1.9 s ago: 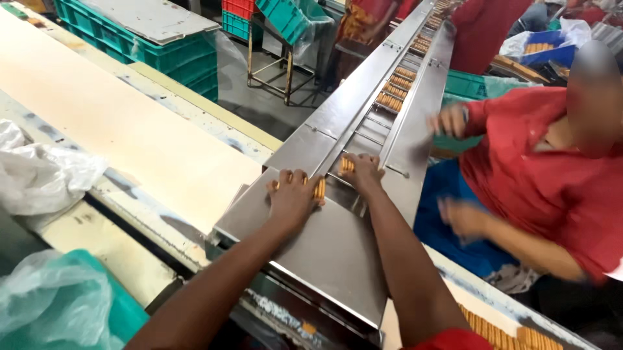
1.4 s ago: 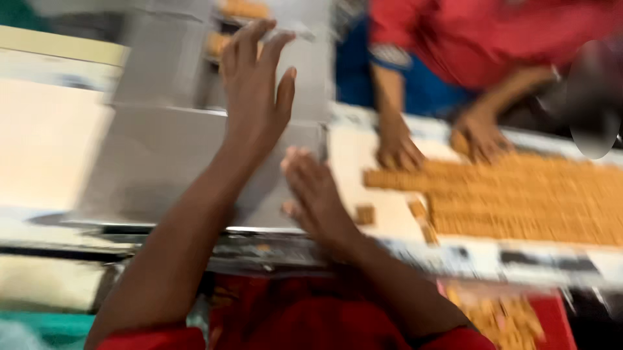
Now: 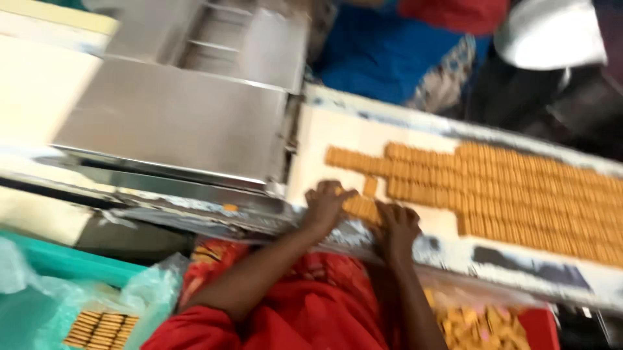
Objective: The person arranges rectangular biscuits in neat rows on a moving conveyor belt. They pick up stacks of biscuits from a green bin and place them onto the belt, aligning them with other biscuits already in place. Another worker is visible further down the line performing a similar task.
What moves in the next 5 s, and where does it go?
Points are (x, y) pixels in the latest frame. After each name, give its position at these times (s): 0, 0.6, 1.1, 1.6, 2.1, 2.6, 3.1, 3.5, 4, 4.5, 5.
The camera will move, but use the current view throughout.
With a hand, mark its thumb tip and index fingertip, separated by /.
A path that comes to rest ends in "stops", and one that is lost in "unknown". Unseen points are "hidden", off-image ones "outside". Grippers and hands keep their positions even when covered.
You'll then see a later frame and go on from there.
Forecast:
stack of biscuits: (336, 198) (156, 76) (206, 28) outside hidden hidden hidden hidden hidden hidden hidden
stack of biscuits: (372, 210) (198, 33) outside hidden hidden hidden hidden hidden hidden hidden hidden
stack of biscuits: hidden hidden hidden (375, 186) (380, 182) (332, 192) (193, 102) (183, 42) (226, 8) hidden hidden
stack of biscuits: hidden hidden hidden (422, 197) (414, 190) (367, 199) (276, 97) (211, 14) hidden hidden hidden
row of biscuits: hidden hidden hidden hidden hidden hidden hidden hidden (444, 201) (458, 219) (382, 207)
left hand: (351, 216)/(359, 189) (179, 85)/(158, 48) (249, 62)/(246, 25) (339, 199)/(345, 185) (367, 202)/(365, 169) (345, 212)/(350, 187) (239, 120)/(225, 78) (211, 63)/(210, 34) (338, 187)/(346, 156) (404, 232)/(409, 205) (349, 217)/(356, 181)
right hand: (369, 225)/(380, 200) (211, 54)/(202, 23) (244, 156)/(253, 117) (371, 201)/(352, 181) (437, 210)/(433, 186) (360, 220)/(367, 193) (281, 118)/(282, 85) (229, 27)/outside (304, 220)/(318, 192) (487, 241)/(492, 217) (382, 232)/(400, 205)

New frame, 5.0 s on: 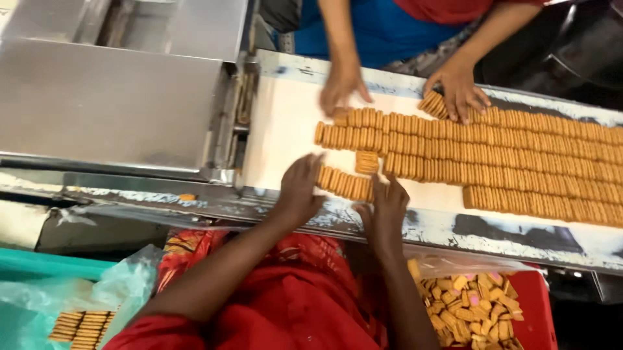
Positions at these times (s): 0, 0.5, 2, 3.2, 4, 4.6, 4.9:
row of biscuits: (346, 184) (323, 183) hidden hidden hidden hidden hidden
stack of biscuits: hidden hidden (376, 163) (318, 170) (35, 62) (107, 17) outside
stack of biscuits: hidden hidden (414, 167) (355, 179) (134, 14) outside outside
left hand: (318, 195)/(321, 156) (321, 189)/(328, 159) (312, 177)/(312, 156) (311, 186)/(315, 151) (114, 75)/(79, 35) (113, 29)/outside outside
right hand: (357, 208)/(374, 178) (346, 194)/(356, 167) (381, 188)/(386, 170) (358, 197)/(371, 166) (147, 37)/outside (143, 7)/outside (176, 73)/(168, 44)

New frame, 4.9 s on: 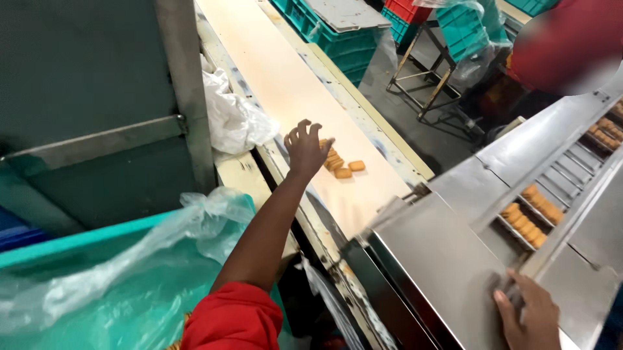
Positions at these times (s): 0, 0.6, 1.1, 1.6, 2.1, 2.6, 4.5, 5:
stack of biscuits: (326, 156) (323, 156) (364, 146) (546, 215) (570, 195) hidden hidden hidden
small bunch of biscuits: (343, 173) (343, 173) (343, 173) (343, 173) (343, 173) (338, 150) (523, 346) hidden
single biscuit: (356, 165) (356, 165) (356, 165) (356, 165) (356, 165) (352, 146) hidden hidden
left hand: (338, 144)/(328, 127) (329, 179)/(337, 158) (369, 165)/(374, 144) (534, 231)/(555, 216) (343, 149)/(331, 143) (347, 145)/(344, 143) outside/(488, 346) outside
right hand: (503, 297)/(517, 277) (516, 301)/(523, 284) (503, 299)/(511, 277) (503, 321)/(511, 293) (486, 317)/(493, 286) (494, 314)/(499, 290) outside outside

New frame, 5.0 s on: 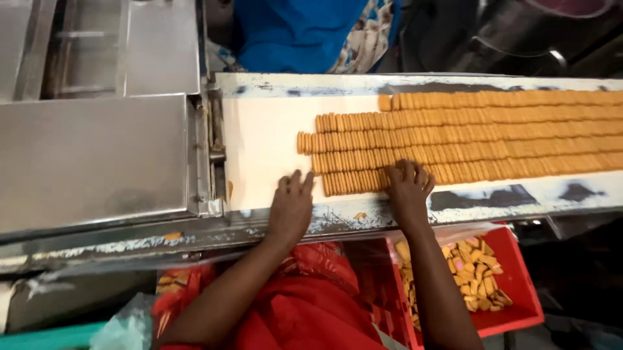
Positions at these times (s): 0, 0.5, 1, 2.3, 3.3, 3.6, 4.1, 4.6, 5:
stack of biscuits: (340, 183) (280, 196) (18, 127) hidden hidden hidden hidden hidden hidden
stack of biscuits: (376, 180) (312, 198) (61, 71) hidden hidden hidden hidden hidden hidden
stack of biscuits: hidden hidden hidden (286, 177) (278, 181) (272, 181) (268, 179) outside (52, 37)
stack of biscuits: hidden hidden hidden (324, 172) (319, 171) (313, 172) (311, 180) (74, 42) outside
left hand: (308, 200)/(308, 175) (303, 213)/(301, 185) (83, 131)/(40, 85) (301, 195)/(293, 163) (294, 193)/(284, 165) (291, 196)/(280, 165) (304, 193)/(295, 164) (55, 123)/(9, 87) (98, 49)/outside
right hand: (387, 190)/(388, 171) (316, 213)/(312, 184) (110, 87)/(85, 50) (310, 192)/(315, 161) (339, 164)/(332, 160) (327, 167)/(323, 166) (308, 192)/(303, 158) (78, 66)/(58, 28) (146, 126)/(152, 96)

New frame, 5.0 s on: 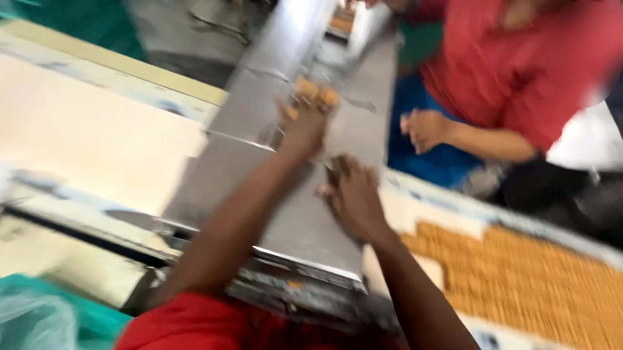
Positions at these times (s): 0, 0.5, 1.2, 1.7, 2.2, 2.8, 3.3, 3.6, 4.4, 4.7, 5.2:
stack of biscuits: hidden (464, 309) (405, 291) (397, 252) (266, 123) (367, 110) hidden hidden hidden hidden hidden
stack of biscuits: hidden (506, 322) (441, 307) (435, 264) (307, 94) hidden hidden hidden hidden hidden hidden
stack of biscuits: hidden hidden hidden hidden hidden (466, 283) (431, 275) (409, 281) (279, 194) (264, 138) (362, 122)
stack of biscuits: hidden hidden hidden hidden hidden (505, 296) (483, 295) (473, 302) (353, 174) (303, 108) hidden
left hand: (324, 129)/(333, 97) (420, 323)/(416, 288) (385, 302)/(403, 273) (402, 262)/(418, 238) (282, 138)/(284, 110) (435, 289)/(446, 258) (405, 281)/(414, 256) (395, 294)/(399, 257) (314, 206)/(302, 168) (286, 154)/(284, 121) (399, 215)/(408, 187)
right hand: (329, 192)/(339, 171) (467, 337)/(484, 317) (444, 329)/(457, 300) (424, 276)/(442, 251) (311, 94)/(308, 69) (363, 324)/(368, 295) (473, 304)/(481, 284) (429, 305)/(449, 277) (338, 181)/(347, 152) (297, 112)/(300, 80) (339, 291)/(346, 255)

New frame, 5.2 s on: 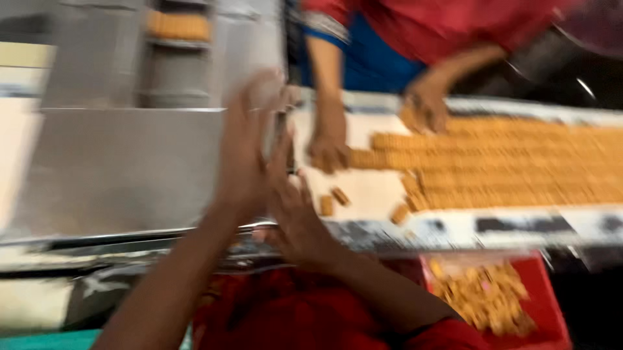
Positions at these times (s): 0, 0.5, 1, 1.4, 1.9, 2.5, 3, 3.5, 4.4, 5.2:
stack of biscuits: hidden (425, 200) (420, 198) (356, 196) (333, 201) (99, 144) (152, 61) (184, 15) hidden hidden
stack of biscuits: hidden (467, 198) (453, 197) (394, 201) (377, 203) (195, 71) (161, 23) hidden hidden hidden
row of biscuits: hidden hidden hidden hidden hidden hidden hidden (423, 180) (404, 180) (365, 205)
left hand: (282, 132)/(279, 96) (365, 210)/(366, 189) (396, 216)/(401, 184) (333, 221)/(338, 184) (359, 211)/(358, 185) (157, 147)/(122, 108) (183, 68)/(173, 26) (362, 214)/(343, 180) (375, 202)/(364, 165) (356, 213)/(354, 185)
right hand: (260, 230)/(256, 193) (399, 219)/(390, 204) (464, 207)/(464, 186) (391, 218)/(401, 189) (368, 218)/(378, 194) (193, 86)/(174, 56) (185, 89)/(185, 52) (381, 210)/(385, 186) (409, 198)/(421, 172) (370, 210)/(376, 189)

